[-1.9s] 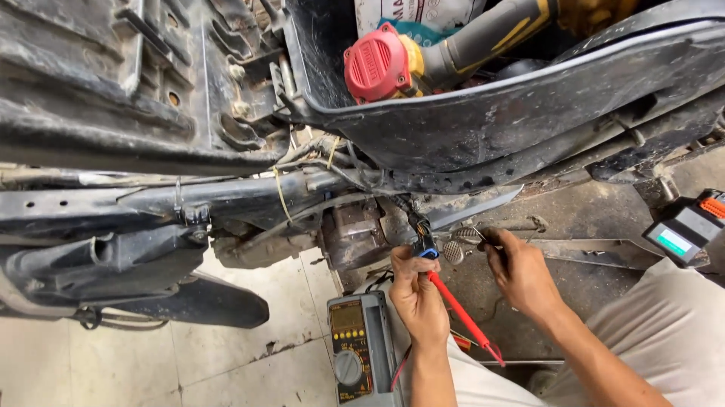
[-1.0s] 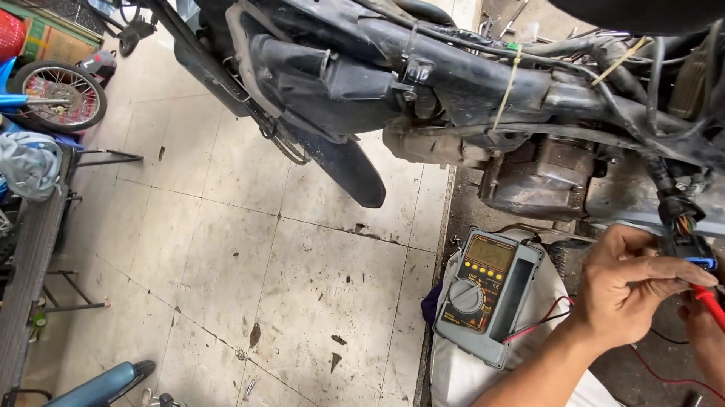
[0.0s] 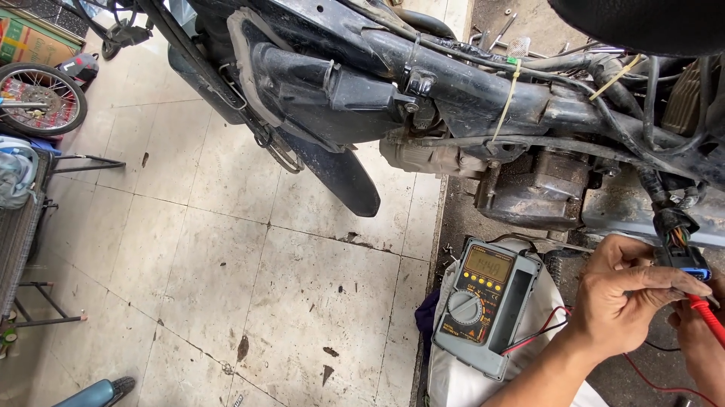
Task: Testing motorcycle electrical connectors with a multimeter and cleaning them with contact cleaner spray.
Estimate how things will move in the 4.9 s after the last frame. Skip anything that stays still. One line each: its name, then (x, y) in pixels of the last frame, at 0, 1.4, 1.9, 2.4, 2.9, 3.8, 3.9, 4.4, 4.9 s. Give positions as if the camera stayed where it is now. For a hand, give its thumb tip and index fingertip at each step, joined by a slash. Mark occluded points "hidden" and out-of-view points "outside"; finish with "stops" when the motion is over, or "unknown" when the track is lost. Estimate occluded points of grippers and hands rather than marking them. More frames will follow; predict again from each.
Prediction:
red multimeter probe: (708, 317) (716, 332) (724, 341) (714, 337) outside outside outside outside outside
left hand: (686, 288)/(699, 281) (685, 287)/(696, 278) (686, 286)/(692, 274) (681, 275)/(704, 281) (683, 283)/(704, 282) (695, 288)/(690, 254) (687, 285)/(690, 252) (684, 290)/(683, 240) (676, 283)/(682, 239)
right hand: (688, 304)/(692, 287) (679, 287)/(675, 271) (680, 289)/(690, 259) (703, 302)/outside (695, 333)/(712, 316) outside outside outside outside

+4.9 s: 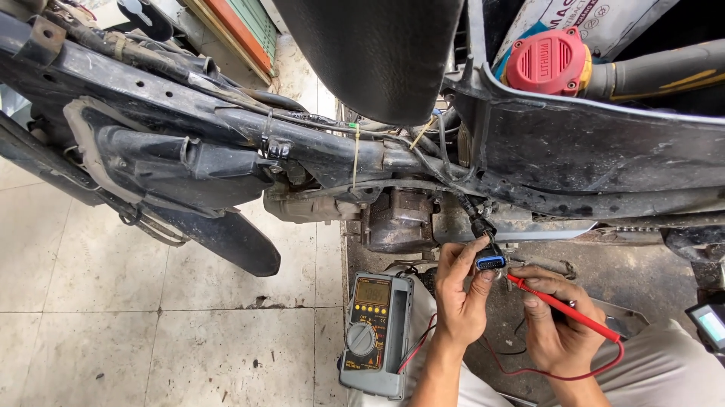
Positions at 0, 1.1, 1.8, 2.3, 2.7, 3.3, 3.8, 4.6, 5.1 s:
black and blue wiring connector: (489, 259) (497, 262) (497, 262) (489, 259) (485, 259) (475, 267) (480, 263) (493, 265) (491, 266)
red multimeter probe: (563, 308) (570, 311) (569, 312) (587, 325) (590, 330) (600, 333) (600, 329) (566, 320) (546, 325)
black multimeter probe: (561, 313) (568, 319) (568, 320) (585, 333) (589, 338) (600, 341) (599, 338) (564, 326) (549, 327)
left hand: (486, 272)/(485, 239) (487, 272)/(478, 253) (499, 284)/(482, 247) (500, 260)/(486, 256) (500, 260)/(477, 251) (463, 266)/(484, 258) (481, 270)/(474, 258) (504, 282)/(480, 252) (501, 277)/(469, 260)
right hand: (529, 294)/(532, 287) (540, 299)/(547, 293) (538, 299)/(547, 292) (554, 309)/(564, 302) (558, 314)/(568, 307) (565, 313)/(574, 309) (566, 311)/(574, 308) (532, 306)/(536, 299) (517, 311)/(519, 304)

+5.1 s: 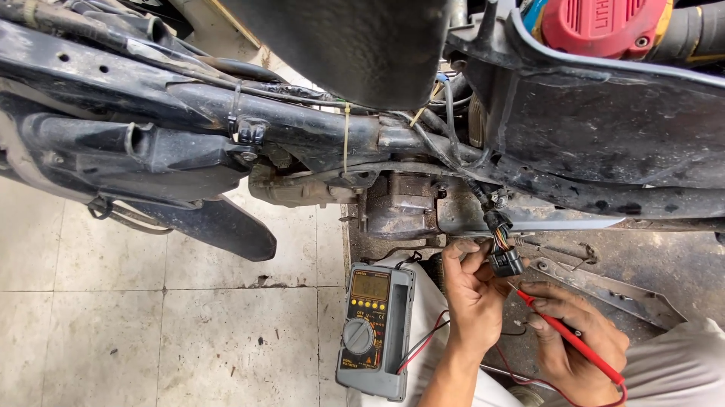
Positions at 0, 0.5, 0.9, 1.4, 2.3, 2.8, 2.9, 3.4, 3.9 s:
black and blue wiring connector: (505, 262) (508, 261) (506, 259) (506, 259) (487, 256) (483, 256) (484, 263) (484, 261) (494, 257)
red multimeter probe: (569, 336) (583, 332) (577, 327) (567, 308) (527, 257) (524, 253) (549, 254) (527, 254) (540, 250)
black multimeter probe: (572, 338) (584, 335) (578, 335) (572, 314) (541, 246) (542, 237) (569, 241) (541, 246) (556, 245)
left hand: (516, 275)/(480, 254) (500, 269)/(485, 253) (492, 272)/(484, 251) (516, 279)/(497, 250) (502, 261)/(474, 248) (493, 264)/(476, 249) (497, 266)/(470, 248) (499, 264)/(471, 255) (507, 272)/(467, 253)
right hand: (534, 318)/(537, 309) (548, 312)/(553, 305) (543, 309)/(547, 300) (541, 292)/(543, 282) (505, 248)/(520, 237) (515, 246)/(526, 231) (525, 242)/(537, 235) (499, 249)/(516, 247) (509, 241)/(526, 238)

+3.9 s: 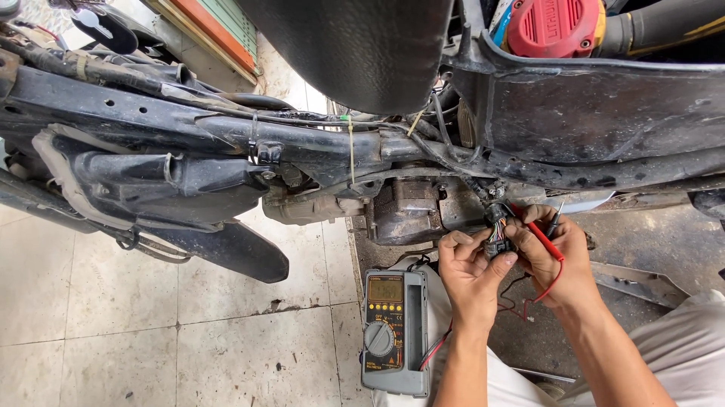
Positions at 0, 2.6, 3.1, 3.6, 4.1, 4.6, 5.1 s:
red multimeter probe: (538, 234) hidden (654, 315) (635, 319) (632, 319) stops
black multimeter probe: (552, 227) hidden (653, 363) (640, 365) (637, 364) (632, 363) (630, 362)
black control module with pin socket: hidden hidden (582, 342) (568, 350) stops
left hand: (511, 257)/(472, 245) (512, 258)/(494, 238) (508, 256)/(491, 236) (512, 257)/(494, 237) stops

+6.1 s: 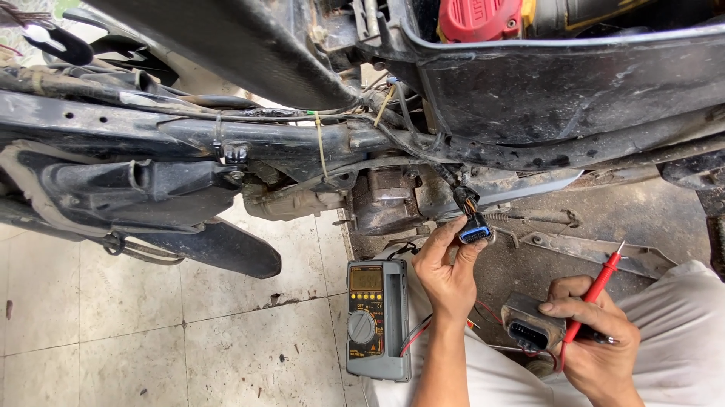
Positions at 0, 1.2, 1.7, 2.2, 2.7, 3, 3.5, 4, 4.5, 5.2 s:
red multimeter probe: (592, 294) (577, 271) (567, 269) (563, 273) stops
black multimeter probe: (595, 336) (582, 309) (575, 309) (575, 315) (576, 315) (576, 314) (577, 314) (577, 314) (579, 314) (584, 317)
black control module with pin socket: (534, 323) (527, 293) (527, 300) stops
right hand: (535, 332)/(545, 309) (524, 315)/(538, 283) (530, 313)/(532, 282) (534, 320)/(529, 290) (532, 316)/(531, 291) (532, 317)/(531, 292) (533, 320)/(531, 290) stops

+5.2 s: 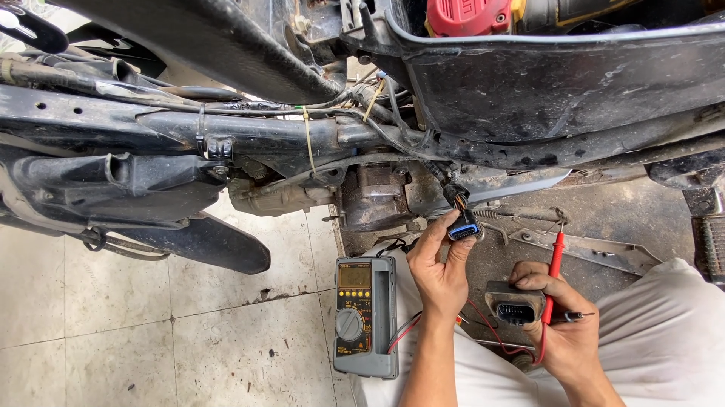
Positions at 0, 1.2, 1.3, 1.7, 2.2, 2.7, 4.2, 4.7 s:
red multimeter probe: (553, 275) (555, 275) (554, 274) (555, 276) (560, 279) (562, 286) outside hidden
black multimeter probe: (569, 317) (574, 322) (573, 321) (574, 322) (579, 325) (583, 330) hidden hidden
black control module with pin socket: (514, 304) (524, 305) (523, 305) (523, 307) (524, 312) (523, 316) (722, 262) hidden
right hand: (522, 322)/(521, 289) (523, 320)/(527, 291) (522, 320)/(527, 292) (522, 321)/(528, 292) (528, 326)/(529, 296) (532, 333)/(529, 298) outside unknown

